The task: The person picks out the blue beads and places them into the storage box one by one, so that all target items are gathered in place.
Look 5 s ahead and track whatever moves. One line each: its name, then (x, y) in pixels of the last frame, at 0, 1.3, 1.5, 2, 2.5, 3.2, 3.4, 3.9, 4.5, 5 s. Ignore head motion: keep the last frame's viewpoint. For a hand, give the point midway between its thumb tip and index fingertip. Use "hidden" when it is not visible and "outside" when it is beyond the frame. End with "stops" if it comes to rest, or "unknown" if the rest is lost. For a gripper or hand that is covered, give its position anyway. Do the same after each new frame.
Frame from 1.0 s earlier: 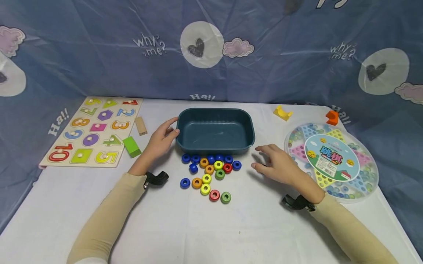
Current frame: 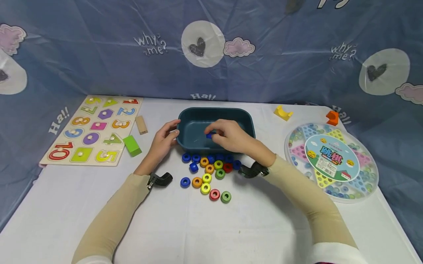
blue bead: (210, 136) (194, 141) stops
blue bead: (237, 165) (237, 165) (237, 165) (237, 167) (215, 136) (203, 140) stops
right hand: (205, 136) (227, 159) (232, 166) (231, 168) (208, 138) (197, 138) (202, 135) (228, 161) (230, 166) (228, 163)

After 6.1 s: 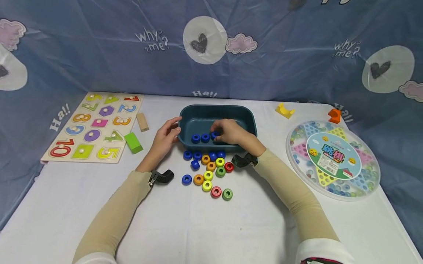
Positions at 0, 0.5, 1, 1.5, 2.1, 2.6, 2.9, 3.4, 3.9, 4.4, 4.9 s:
blue bead: (186, 180) (186, 180) (186, 179) (186, 178) (220, 122) (218, 138) (216, 139) stops
right hand: (208, 136) (195, 135) (178, 183) (178, 182) (212, 123) (213, 138) (209, 139) (205, 130) (185, 166) (187, 167) (186, 172)

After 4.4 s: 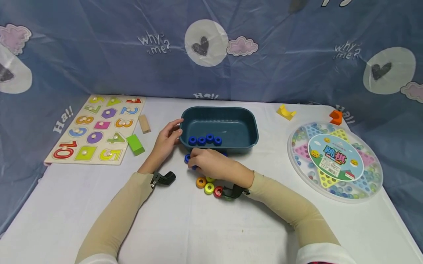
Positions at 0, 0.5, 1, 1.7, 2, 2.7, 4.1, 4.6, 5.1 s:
blue bead: (194, 167) (196, 170) (217, 130) (223, 142) (223, 141) hidden (223, 142) stops
blue bead: (223, 156) (223, 156) (223, 156) (223, 156) (223, 156) (223, 156) hidden (226, 125) (222, 134)
right hand: (188, 169) (187, 174) (210, 134) (219, 143) (218, 142) (216, 144) (215, 164) (220, 128) (220, 132)

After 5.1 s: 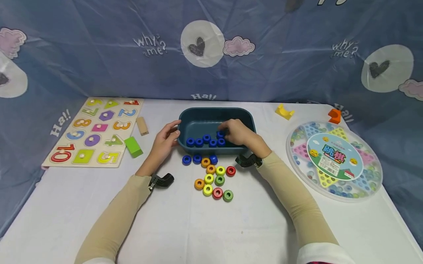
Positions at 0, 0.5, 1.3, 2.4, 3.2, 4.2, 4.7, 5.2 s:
blue bead: (186, 160) (186, 160) (186, 160) (196, 153) (229, 137) (227, 138) stops
right hand: (218, 133) (218, 133) (187, 154) (189, 155) (223, 138) (222, 134) (205, 154) (209, 165)

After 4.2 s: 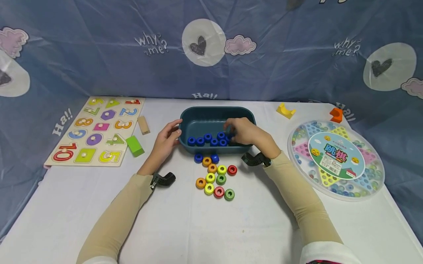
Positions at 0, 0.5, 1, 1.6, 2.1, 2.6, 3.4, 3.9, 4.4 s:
blue bead: (215, 158) (215, 158) hidden hidden (221, 121) (227, 131) stops
right hand: (223, 134) (207, 153) (210, 164) (207, 162) (215, 124) (224, 130) (225, 127) (206, 134) (190, 166)

